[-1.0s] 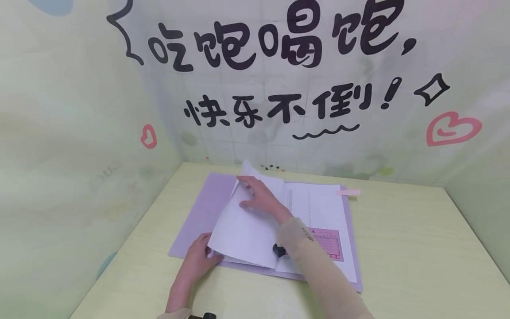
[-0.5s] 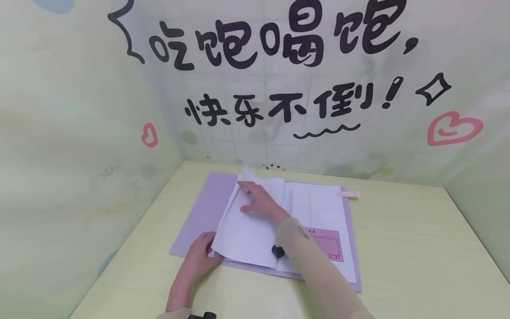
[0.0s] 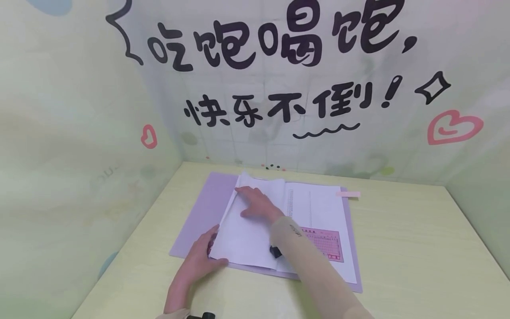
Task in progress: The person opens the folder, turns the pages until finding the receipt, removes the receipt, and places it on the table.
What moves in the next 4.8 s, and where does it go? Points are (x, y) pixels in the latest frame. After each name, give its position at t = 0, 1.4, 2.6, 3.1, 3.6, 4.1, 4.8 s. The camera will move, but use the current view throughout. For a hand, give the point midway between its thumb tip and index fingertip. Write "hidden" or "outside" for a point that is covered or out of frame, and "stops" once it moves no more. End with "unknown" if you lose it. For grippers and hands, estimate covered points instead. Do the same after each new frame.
right hand: (231, 200) (232, 209) (236, 201) (254, 188) (294, 194) (315, 213) (327, 233)

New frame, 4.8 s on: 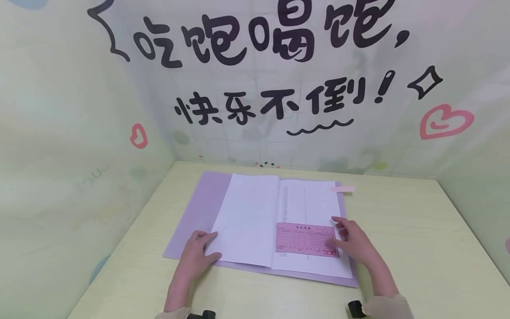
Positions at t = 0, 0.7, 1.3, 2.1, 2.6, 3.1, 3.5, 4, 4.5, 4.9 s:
pink receipt: (307, 239) (307, 240) (307, 240) (307, 241) (306, 242) (306, 241) (311, 235) (328, 229) (346, 225) (360, 226)
right hand: (322, 230) (323, 238) (324, 239) (323, 234) (324, 233) (325, 233) (331, 228) (347, 221) (364, 217) (380, 219)

